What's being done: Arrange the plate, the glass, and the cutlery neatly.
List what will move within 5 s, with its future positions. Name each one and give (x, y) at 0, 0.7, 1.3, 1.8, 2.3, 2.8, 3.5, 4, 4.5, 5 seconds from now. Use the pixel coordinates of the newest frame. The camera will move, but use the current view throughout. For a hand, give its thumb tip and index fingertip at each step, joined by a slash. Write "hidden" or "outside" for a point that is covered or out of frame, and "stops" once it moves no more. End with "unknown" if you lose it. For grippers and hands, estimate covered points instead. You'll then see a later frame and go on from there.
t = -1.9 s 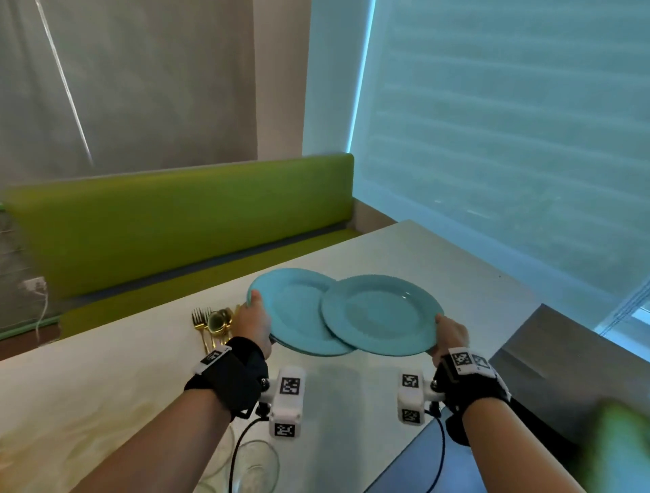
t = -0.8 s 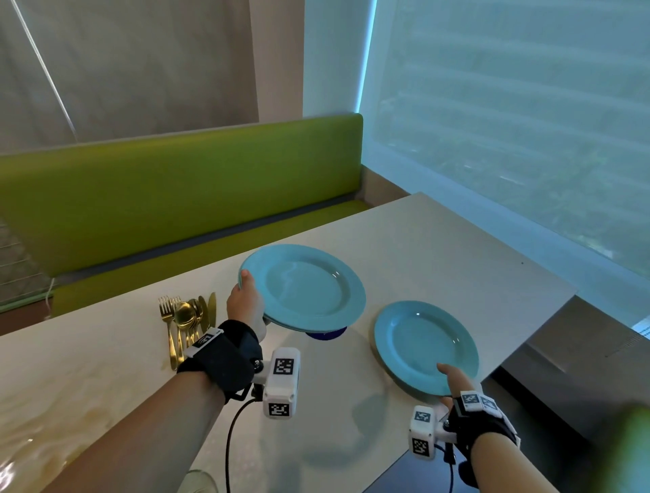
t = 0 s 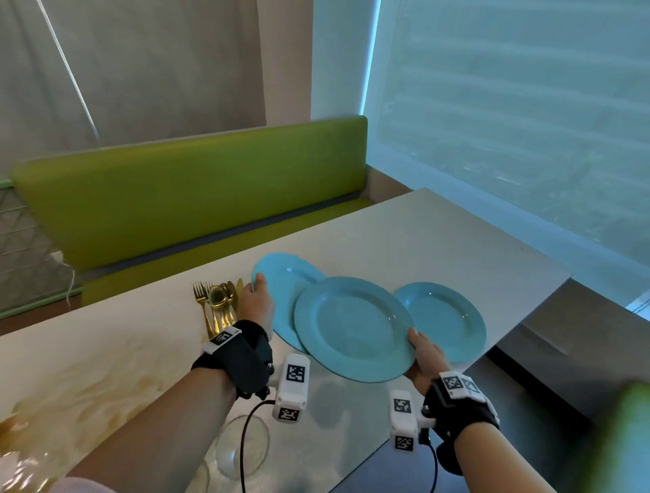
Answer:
light blue plate: (354, 328) (329, 387) stops
light blue plate: (287, 293) (222, 338) (257, 323) (310, 272) (316, 263) (311, 263) stops
left hand: (258, 272)/(263, 283) (156, 319)/(171, 326) (187, 296)/(205, 305) (253, 243)/(255, 260) (215, 260)/(218, 266) (202, 271)/(205, 276) (195, 291)/(198, 299) (148, 443)/(164, 411) outside/(147, 416) outside/(173, 428)
right hand: (409, 330)/(399, 325) (349, 419)/(353, 419) (355, 389)/(357, 405) (350, 273)/(347, 274) (329, 262)/(331, 267) (314, 265)/(323, 269) (275, 300)/(276, 299) (289, 388)/(287, 365) (285, 442)/(278, 388) (252, 484)/(242, 396)

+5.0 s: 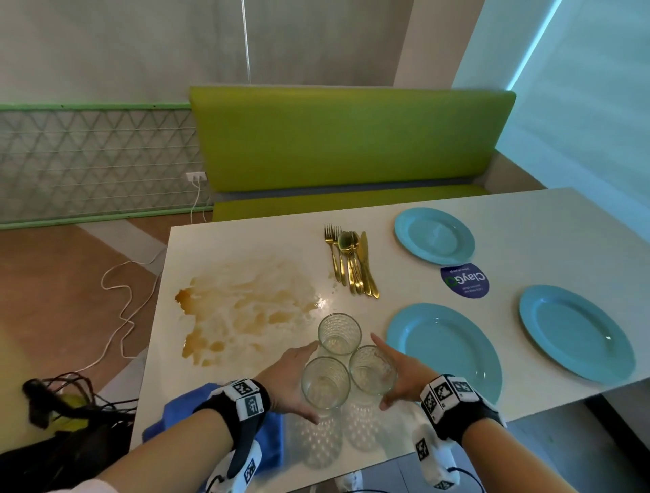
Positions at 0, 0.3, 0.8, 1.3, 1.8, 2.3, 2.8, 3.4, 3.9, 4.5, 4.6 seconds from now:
clear textured glass: (325, 384) (311, 379) (304, 372) (301, 368) (266, 250) (269, 230) (271, 225) stops
clear textured glass: (372, 372) (356, 368) (351, 365) (358, 362) (362, 258) (311, 228) (305, 221) stops
clear textured glass: (339, 335) (339, 335) (339, 335) (339, 335) (339, 335) (339, 335) (339, 335) (327, 328) (287, 274) (236, 228) (237, 228)
left hand: (329, 426)/(316, 338) (311, 415)/(306, 327) (302, 401)/(306, 343) (294, 397)/(302, 348) (277, 262)/(259, 238) (282, 240)/(259, 225) (289, 241)/(245, 222) (331, 357)/(316, 297) (300, 292)/(286, 267) (251, 237)/(228, 221) (253, 238)/(228, 221)
right hand: (379, 408)/(372, 333) (367, 400)/(357, 322) (348, 402)/(346, 343) (354, 398)/(358, 355) (356, 277)/(365, 254) (306, 239)/(317, 223) (302, 240)/(321, 212) (350, 265)/(360, 248) (351, 263)/(360, 252) (341, 259)/(366, 251) (342, 257)/(369, 252)

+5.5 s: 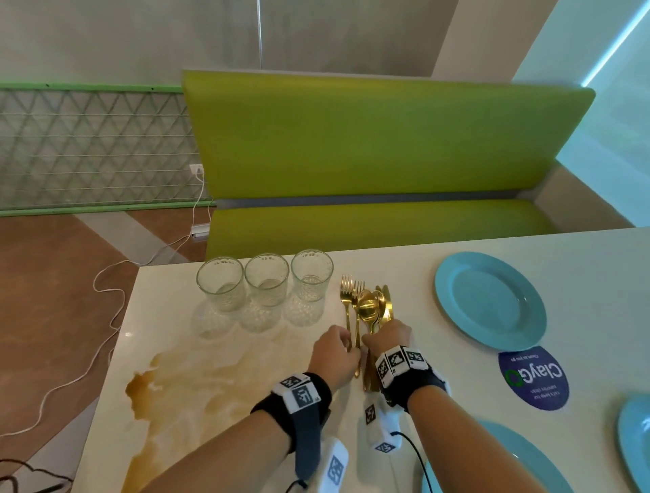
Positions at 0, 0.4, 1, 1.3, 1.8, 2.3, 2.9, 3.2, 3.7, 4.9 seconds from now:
gold fork: hidden hidden (357, 324) (352, 322) (377, 320) (388, 413) outside (617, 461) outside outside
gold fork: (347, 313) (347, 313) (347, 313) (348, 322) (364, 322) (380, 410) (492, 490) (578, 446) (569, 421) (582, 479)
gold fork: hidden hidden hidden hidden (371, 322) (383, 411) (486, 484) (567, 440) (558, 417) (565, 471)
gold spoon: hidden (361, 329) (329, 347) (325, 350) (330, 350) (371, 411) (477, 482) (556, 438) (551, 418) (557, 466)
gold spoon: hidden (359, 329) (326, 347) (322, 350) (327, 350) (368, 410) (473, 480) (553, 436) (548, 417) (554, 465)
gold spoon: (370, 323) (357, 329) (323, 347) (320, 350) (325, 349) (364, 400) (458, 460) (532, 423) (530, 409) (534, 452)
left hand: (353, 342)/(348, 328) (363, 323)/(371, 336) (327, 336)/(339, 347) (334, 344)/(339, 352) (336, 339)/(345, 347) (386, 394)/(401, 410) (497, 468)/outside (566, 428)/(587, 453) (564, 403)/(575, 419) (570, 464)/(583, 468)
right hand: (368, 336)/(377, 343) (363, 335)/(369, 345) (345, 318)/(362, 331) (348, 319)/(360, 328) (359, 323)/(367, 330) (380, 414)/(385, 409) outside (590, 455)/(611, 462) (634, 486)/(642, 484) (570, 463)/(559, 457)

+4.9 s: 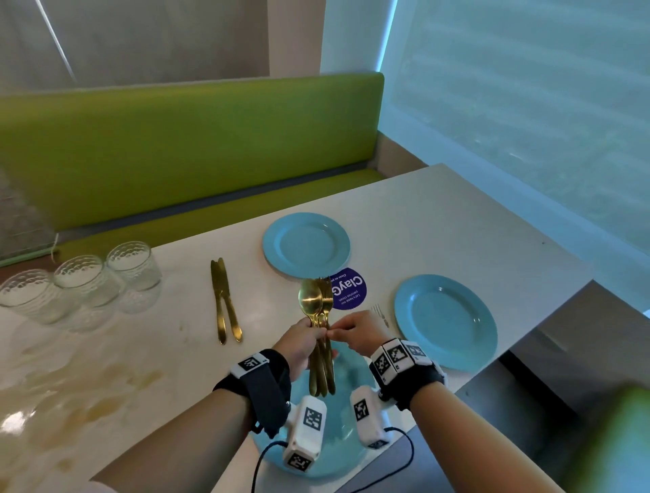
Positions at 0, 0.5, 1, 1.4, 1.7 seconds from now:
gold fork: (327, 333) (253, 422) (226, 453) (222, 454) (217, 457)
gold fork: (323, 334) (194, 395) (157, 424) (170, 422) (200, 385)
gold spoon: (318, 333) (189, 395) (152, 425) (166, 422) (186, 395)
gold spoon: (316, 333) (186, 395) (149, 425) (163, 422) (184, 395)
gold spoon: (314, 333) (185, 395) (148, 425) (162, 423) (182, 396)
left hand: (326, 329)/(332, 327) (197, 386)/(203, 384) (157, 415)/(167, 411) (168, 416)/(178, 410) (193, 388)/(202, 384)
right hand: (327, 328)/(328, 330) (266, 413)/(263, 434) (250, 445)/(254, 443) (245, 437)/(248, 436) (211, 379)/(210, 369)

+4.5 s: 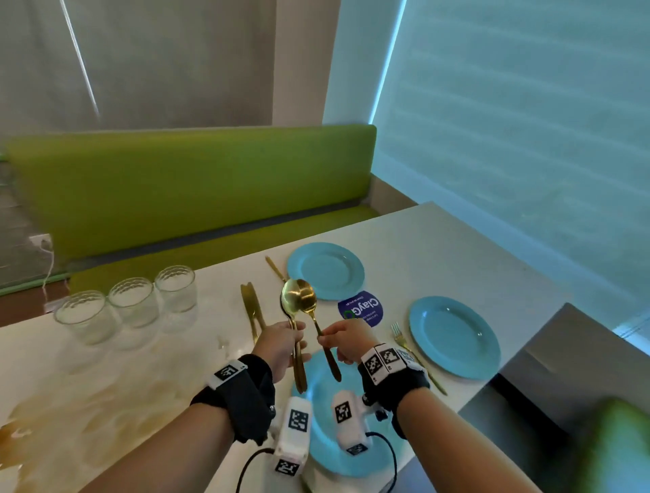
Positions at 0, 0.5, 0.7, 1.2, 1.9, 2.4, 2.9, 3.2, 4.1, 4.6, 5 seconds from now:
gold spoon: (319, 330) (447, 310) (477, 312) (473, 317) (474, 311) stops
gold spoon: (297, 334) (356, 304) (375, 297) (385, 289) (380, 286) (362, 277) (364, 252) (357, 251) stops
gold spoon: (295, 334) (356, 301) (377, 294) (387, 285) (381, 282) (353, 257) (309, 253) (301, 261) (350, 301) (406, 362) (395, 368)
left hand: (298, 334)/(305, 329) (357, 307)/(360, 301) (377, 300)/(380, 294) (387, 295)/(390, 287) (381, 289)/(389, 288) (353, 268)/(350, 266) (307, 261)/(308, 254) (301, 268)/(300, 262) (350, 302)/(352, 296) (331, 341)/(336, 340) (325, 349)/(329, 348)
right hand: (319, 337)/(320, 337) (452, 301)/(452, 304) (485, 314)/(486, 319) (480, 310)/(483, 317) (384, 278)/(376, 282) (371, 269)/(366, 273) (369, 262)/(364, 255) (358, 255)/(357, 258) (348, 312)/(344, 315) (406, 372)/(406, 368) (400, 382)/(399, 381)

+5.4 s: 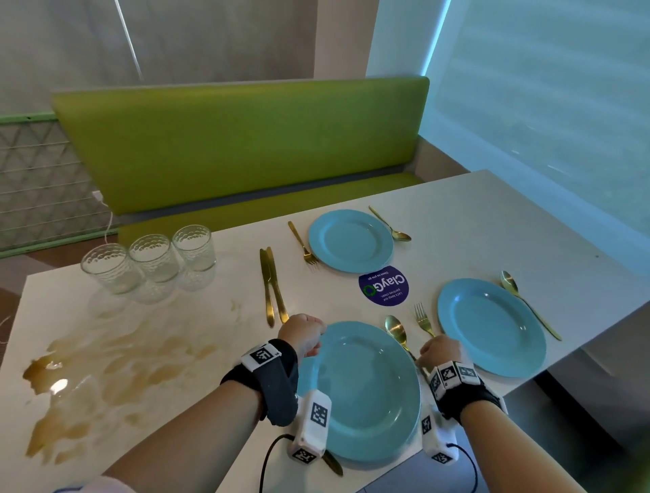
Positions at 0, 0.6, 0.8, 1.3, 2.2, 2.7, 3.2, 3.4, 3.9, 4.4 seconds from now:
gold spoon: (408, 349) (390, 320) (390, 320) (390, 320) (390, 320) (390, 320) hidden hidden hidden hidden
gold knife: (266, 288) (266, 288) (266, 288) (250, 287) (250, 287) (254, 283) (232, 269) (233, 256) (235, 250) (243, 257)
gold knife: (275, 286) (275, 286) (275, 286) (268, 286) (269, 278) (260, 282) (238, 269) (239, 256) (238, 251) (247, 257)
gold knife: (277, 286) (277, 286) (277, 286) (274, 285) (271, 274) (272, 265) (282, 257) (297, 246) (292, 257) (290, 247)
left hand: (321, 324)/(324, 325) (270, 289)/(263, 289) (267, 284)/(258, 289) (260, 286)/(253, 289) (257, 275)/(257, 280) (257, 274)/(261, 276) (233, 262)/(237, 263) (233, 245)/(236, 246) (233, 236)/(235, 238) (243, 243)/(245, 246)
right hand: (414, 364)/(415, 360) (299, 297)/(304, 298) (281, 287)/(288, 290) (263, 289)/(279, 285) (267, 279)/(271, 283) (270, 275)/(271, 274) (291, 230)/(286, 241) (296, 227)/(300, 227) (282, 249)/(294, 247) (289, 234)/(292, 234)

